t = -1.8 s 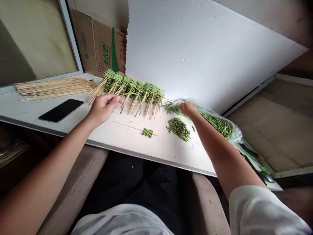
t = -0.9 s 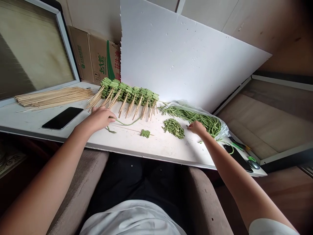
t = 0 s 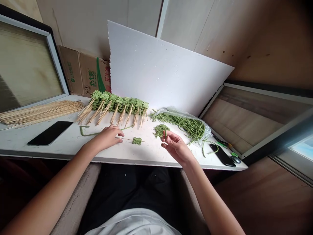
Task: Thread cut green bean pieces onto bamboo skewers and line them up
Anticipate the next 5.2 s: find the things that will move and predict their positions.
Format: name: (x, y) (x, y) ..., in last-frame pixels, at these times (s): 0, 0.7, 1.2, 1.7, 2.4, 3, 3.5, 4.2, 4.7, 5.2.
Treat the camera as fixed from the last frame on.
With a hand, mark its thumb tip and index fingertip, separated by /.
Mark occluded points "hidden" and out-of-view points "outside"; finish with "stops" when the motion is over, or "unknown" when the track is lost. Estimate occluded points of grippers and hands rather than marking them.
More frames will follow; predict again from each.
bamboo skewer with green bean pieces: (135, 140) (135, 140) (138, 132) (146, 129) (148, 129) (149, 131) (149, 131) (149, 132) stops
short green bean piece: (165, 133) (162, 136) (163, 136) (163, 134) (165, 132) (161, 133) (160, 134) (159, 135) stops
left hand: (123, 139)/(123, 137) (120, 136)/(120, 140) (118, 133)/(122, 132) (127, 130)/(129, 131) (128, 129)/(129, 131) (129, 131)/(130, 132) (128, 131)/(130, 133) (124, 132)/(130, 133) (121, 134)/(130, 134) (119, 135)/(129, 134)
right hand: (166, 138)/(164, 134) (163, 135)/(163, 137) (163, 136)/(165, 134) (166, 134)/(166, 132) (168, 132)/(165, 131) (169, 132)/(166, 131) (169, 132)/(166, 132) (167, 134)/(165, 134) (167, 134)/(165, 135) (164, 137)/(163, 137)

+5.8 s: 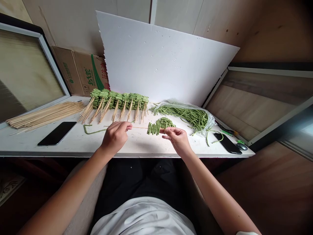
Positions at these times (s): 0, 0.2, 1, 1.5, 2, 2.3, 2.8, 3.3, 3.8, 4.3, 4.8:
bamboo skewer with green bean pieces: (149, 129) (149, 129) (150, 129) (144, 136) stops
long green bean: (102, 131) (102, 131) (102, 131) (102, 131) (108, 129) (109, 128) (128, 125) (135, 126) (131, 124) (124, 133) (121, 134)
left hand: (121, 129)/(131, 129) (120, 128)/(131, 129) (124, 132)/(133, 131) (130, 134)/(131, 138) (115, 127)/(114, 127) (112, 127)/(114, 129) (126, 124)/(126, 126) (128, 126)/(128, 126) (118, 122)/(125, 125) (143, 140)/(144, 139) (143, 138)/(144, 139)
right hand: (166, 129)/(165, 130) (164, 130)/(164, 131) (159, 133)/(160, 132) (171, 123)/(170, 124) (169, 124)/(167, 125) (172, 122)/(171, 121) (159, 132)/(155, 128) (146, 146)/(144, 149) (148, 143)/(144, 139) (150, 141)/(147, 137) (150, 141)/(151, 137)

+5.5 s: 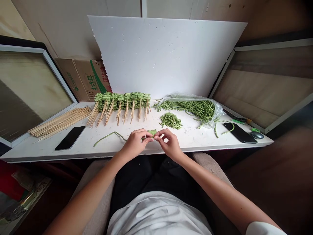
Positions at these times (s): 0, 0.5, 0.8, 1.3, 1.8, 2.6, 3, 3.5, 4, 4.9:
left hand: (153, 138)/(153, 138) (151, 138)/(153, 141) (151, 139)/(153, 144) (153, 144)/(155, 150) (149, 136)/(151, 136) (149, 136)/(153, 135) (149, 136)/(153, 136) (150, 135)/(149, 135) (152, 136)/(151, 126) (153, 135)/(154, 135)
right hand: (155, 137)/(155, 137) (155, 138)/(155, 141) (159, 141)/(154, 143) (156, 147)/(157, 147) (179, 120)/(180, 122) (173, 130)/(175, 131) (176, 125)/(175, 126) (174, 117)/(174, 121) (156, 134)/(156, 133) (153, 136)/(154, 136)

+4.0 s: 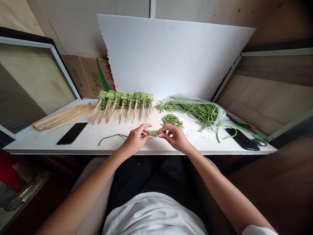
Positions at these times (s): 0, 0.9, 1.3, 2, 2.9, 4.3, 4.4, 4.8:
long green bean: (125, 136) (125, 134) (126, 134) (121, 133) (124, 135) (120, 126) (122, 126) (123, 135)
left hand: (153, 137)/(153, 126) (154, 136)/(156, 135) (155, 138)/(156, 141) (151, 133)/(151, 133) (152, 134)/(152, 133) (143, 129)/(144, 131) (145, 130)/(146, 132) (147, 133)/(151, 131)
right hand: (158, 135)/(157, 134) (155, 136)/(156, 136) (159, 137)/(155, 141) (166, 134)/(168, 135) (160, 131)/(160, 130) (167, 131)/(169, 133) (167, 131)/(169, 135) (168, 124)/(165, 132)

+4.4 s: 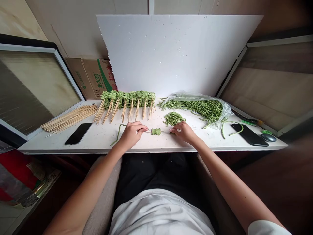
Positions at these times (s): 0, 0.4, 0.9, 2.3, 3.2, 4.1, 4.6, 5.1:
long green bean: (124, 125) (125, 133) (126, 138) (122, 130) (149, 136) (150, 136) (138, 132) (143, 129)
left hand: (147, 128)/(148, 130) (150, 131)/(153, 129) (154, 133)/(155, 131) (147, 127)/(149, 126) (158, 135)/(161, 129) (158, 136)/(158, 136) (147, 127)/(147, 127) (148, 128)/(151, 127)
right hand: (169, 129)/(171, 132) (170, 122)/(167, 129) (161, 130)/(160, 132) (169, 127)/(171, 130) (159, 133)/(158, 131) (159, 134)/(158, 137) (169, 126)/(169, 126) (172, 124)/(173, 128)

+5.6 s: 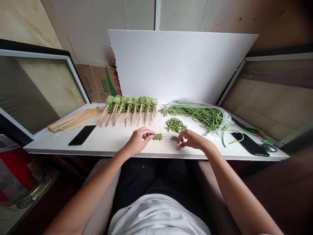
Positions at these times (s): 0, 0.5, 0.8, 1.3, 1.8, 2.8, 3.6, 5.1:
long green bean: (147, 135) (148, 136) (148, 136) (151, 140) (155, 137) (148, 136) (152, 140) (154, 137)
left hand: (154, 135)/(156, 134) (155, 136)/(156, 135) (154, 136)/(156, 136) (159, 141)/(160, 134) (158, 139)/(160, 138) (155, 137)/(156, 137) (157, 141)/(160, 133) (157, 139)/(158, 138)
right hand: (176, 148)/(177, 144) (178, 145)/(177, 145) (173, 135)/(174, 137) (159, 140)/(158, 139) (161, 139)/(161, 138) (170, 133)/(172, 135) (160, 140)/(159, 139) (159, 140)/(158, 137)

